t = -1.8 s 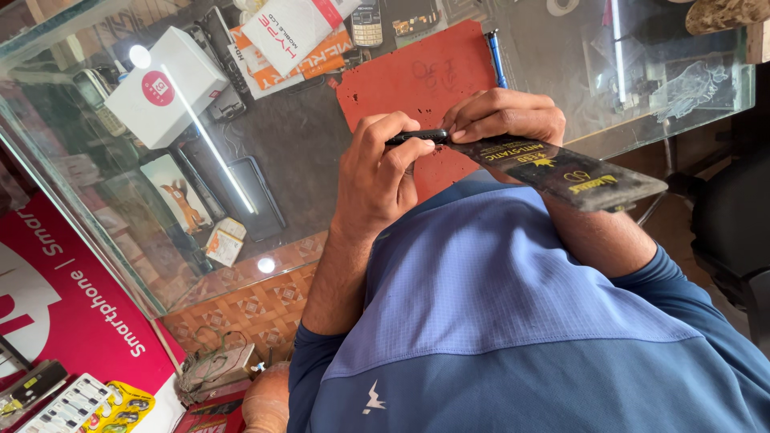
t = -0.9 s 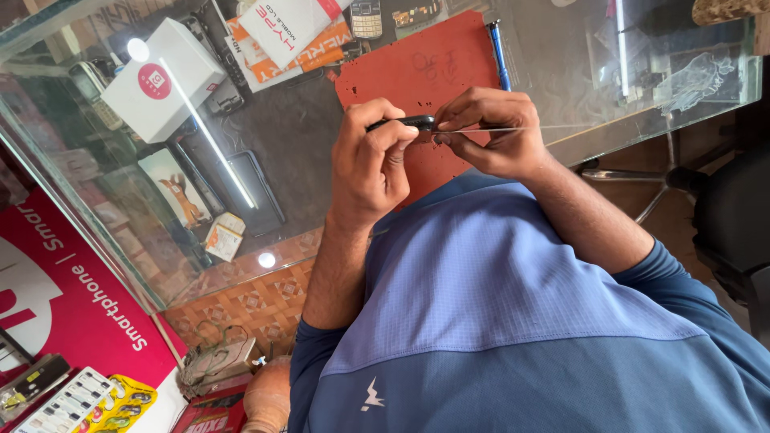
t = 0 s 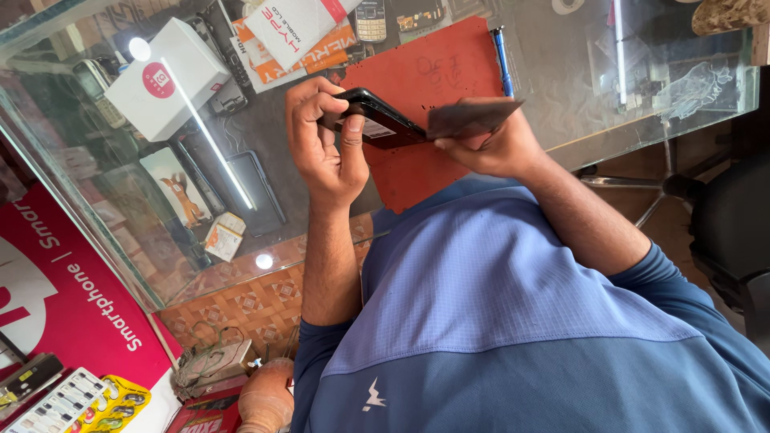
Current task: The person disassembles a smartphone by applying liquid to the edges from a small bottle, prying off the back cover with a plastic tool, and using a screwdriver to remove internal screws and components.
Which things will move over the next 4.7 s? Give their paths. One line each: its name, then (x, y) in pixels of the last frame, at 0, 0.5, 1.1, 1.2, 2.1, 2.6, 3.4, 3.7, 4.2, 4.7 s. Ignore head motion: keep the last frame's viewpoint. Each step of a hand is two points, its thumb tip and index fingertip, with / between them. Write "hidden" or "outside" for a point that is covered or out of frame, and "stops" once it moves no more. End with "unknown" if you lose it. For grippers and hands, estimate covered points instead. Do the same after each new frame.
black smartphone body: (379, 118) (384, 114) (415, 107) (416, 107) (404, 116) (397, 107) (377, 120) (389, 134) (407, 174) (424, 149)
black phone back cover: (383, 127) (385, 123) hidden hidden (423, 152) (429, 172) (441, 178) (399, 182) (406, 153) (410, 132)
dark anti-static screen protector sheet: (473, 117) (550, 43) stops
left hand: (355, 112)/(340, 102) (354, 106)/(337, 94) (415, 117)/(423, 106) (413, 116)/(423, 107) (388, 140)/(408, 110) (389, 107)/(386, 93) (334, 129)/(324, 119) (352, 158)/(344, 144) (370, 179)/(370, 161) (371, 159)/(359, 134)
right hand: (441, 145)/(440, 126) (548, 75)/(626, 11) (432, 122)/(443, 106) (432, 122)/(447, 113) (458, 155)/(468, 144) (472, 186)/(481, 182) (481, 192)/(478, 192) (428, 167)/(414, 162) (362, 148)/(359, 143) (496, 50)/(505, 56)

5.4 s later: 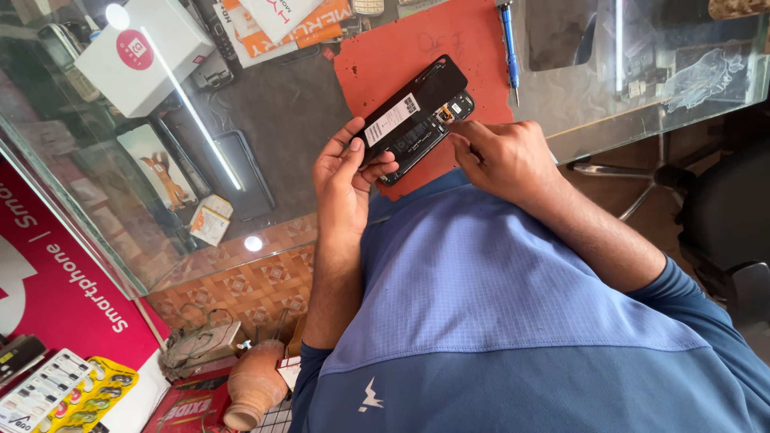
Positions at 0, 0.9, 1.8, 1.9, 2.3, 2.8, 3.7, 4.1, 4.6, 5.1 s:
black smartphone body: (421, 137) (427, 132) (425, 133) (425, 134) (423, 133) (424, 133) (425, 133) (423, 133) (422, 134) (417, 121)
black phone back cover: (409, 109) (424, 104) (425, 106) (426, 107) (428, 104) (429, 103) (431, 101) (429, 101) (424, 92) (386, 69)
blue precision screwdriver: (510, 52) (510, 52) (507, 105) (498, 116) (480, 135) (462, 157) (431, 139) (463, 120) (473, 76) (554, 52)
left hand: (355, 139)/(362, 121) (374, 138)/(379, 120) (370, 134)/(381, 119) (372, 134)/(382, 119) (376, 135)/(384, 118) unknown
right hand: (455, 141)/(451, 128) (477, 135)/(480, 138) (497, 107)/(517, 92) (491, 115)/(511, 102) (478, 132)/(497, 124) (467, 150)/(466, 145) (450, 170)/(436, 152) (466, 119)/(466, 108) (470, 79)/(480, 69) (545, 42)/(554, 42)

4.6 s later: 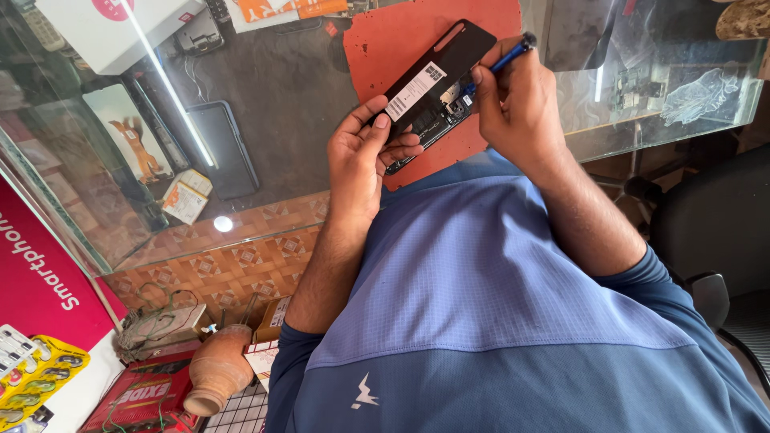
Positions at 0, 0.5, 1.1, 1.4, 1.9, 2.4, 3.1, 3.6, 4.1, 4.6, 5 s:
black smartphone body: (431, 123) (432, 109) (432, 109) (432, 109) (432, 109) (435, 106) (439, 95) stops
black phone back cover: (433, 79) (398, 50) (505, 60) (563, 72) (551, 51) (553, 41) stops
blue precision screwdriver: (499, 65) (577, 50) (615, 21) (671, 32) (671, 32) (719, 28) (639, 46) (531, 97) (528, 98) (508, 110) (512, 98)
left hand: (381, 116)/(388, 101) (349, 105)/(327, 73) (414, 100)/(410, 91) (474, 123)/(475, 114) (477, 151)/(459, 84) (426, 140)/(415, 75) (438, 132)/(415, 72) (437, 133)/(420, 87) stops
right hand: (479, 71)/(490, 61) (556, 41)/(564, 42) (596, 46)/(614, 28) (607, 64)/(555, 57) (543, 63)/(572, 19) (582, 40)/(612, 35) (596, 53)/(627, 40) (504, 102)/(549, 84) (502, 105)/(549, 88) (488, 113)/(515, 105) (492, 107)/(526, 84)

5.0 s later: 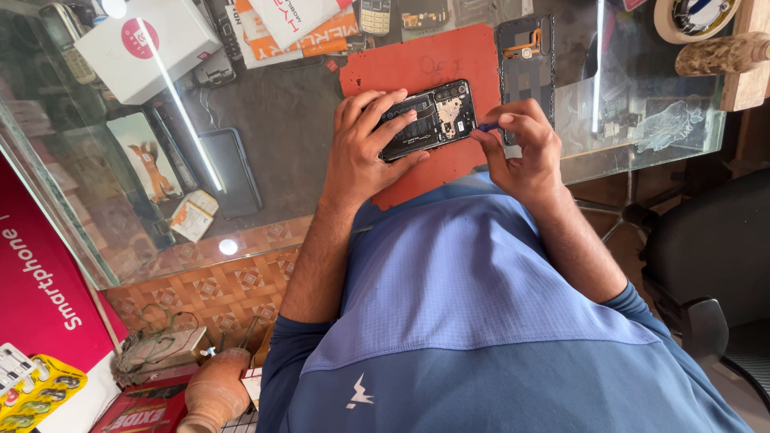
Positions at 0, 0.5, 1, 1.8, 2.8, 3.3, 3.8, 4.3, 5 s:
blue precision screwdriver: (491, 125) (420, 169) (413, 173) (503, 128) (478, 124) (485, 114) (466, 120) (493, 108) (505, 101)
left hand: (428, 156)/(412, 115) (427, 155)/(412, 115) (417, 159)/(410, 111) (424, 160)/(412, 125) (425, 151)/(413, 116) (426, 148)/(413, 114) (428, 148)/(415, 114) (426, 149)/(415, 115) (380, 95)/(386, 85)
right hand: (476, 134)/(502, 113) (454, 167)/(447, 151) (445, 179)/(422, 158) (494, 136)/(531, 119) (474, 140)/(487, 123) (467, 123)/(490, 97) (477, 130)/(489, 103) (478, 118)/(502, 86) (488, 112)/(534, 80)

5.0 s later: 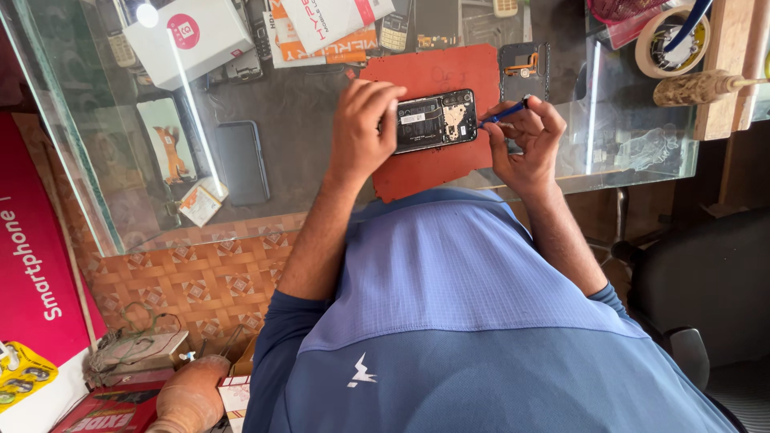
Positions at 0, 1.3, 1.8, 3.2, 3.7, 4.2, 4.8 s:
blue precision screwdriver: (505, 112) (484, 126) (497, 113) (486, 122) (511, 104) (476, 106) (457, 118)
left hand: (393, 98)/(400, 89) (349, 87)/(358, 74) (351, 90)/(359, 76) (355, 88)/(362, 75) (357, 89)/(365, 80) (374, 105)/(385, 101) (361, 98)/(378, 91)
right hand: (489, 123)/(532, 94) (487, 131)/(500, 118) (481, 125)/(510, 96) (483, 132)/(507, 102) (493, 118)/(538, 78) (461, 117)/(493, 90) (457, 127)/(463, 112)

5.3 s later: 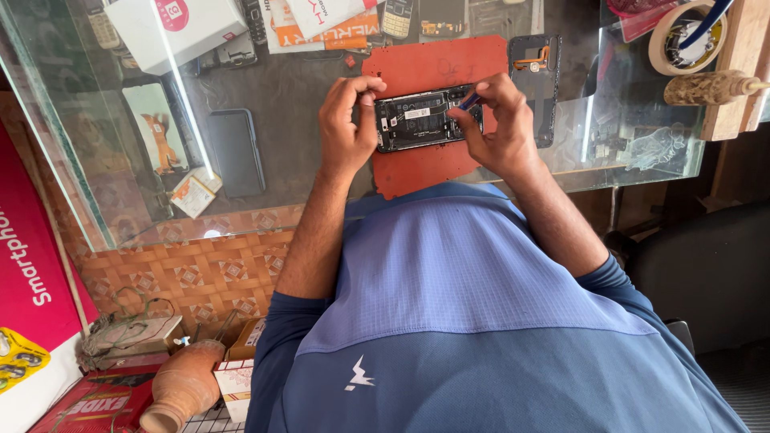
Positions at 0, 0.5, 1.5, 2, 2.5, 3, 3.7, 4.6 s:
blue precision screwdriver: (470, 101) (462, 109) (475, 97) (482, 105) (477, 117) (468, 142) (463, 136) (467, 128)
left hand: (367, 89)/(380, 80) (402, 99)/(396, 78) (401, 96)/(397, 80) stops
right hand: (454, 110)/(482, 83) (459, 121)/(475, 97) (461, 109)/(488, 77) (475, 122)/(506, 84) (470, 133)/(499, 100) (467, 141)/(476, 133) (462, 143)/(474, 128) (466, 132)/(475, 115)

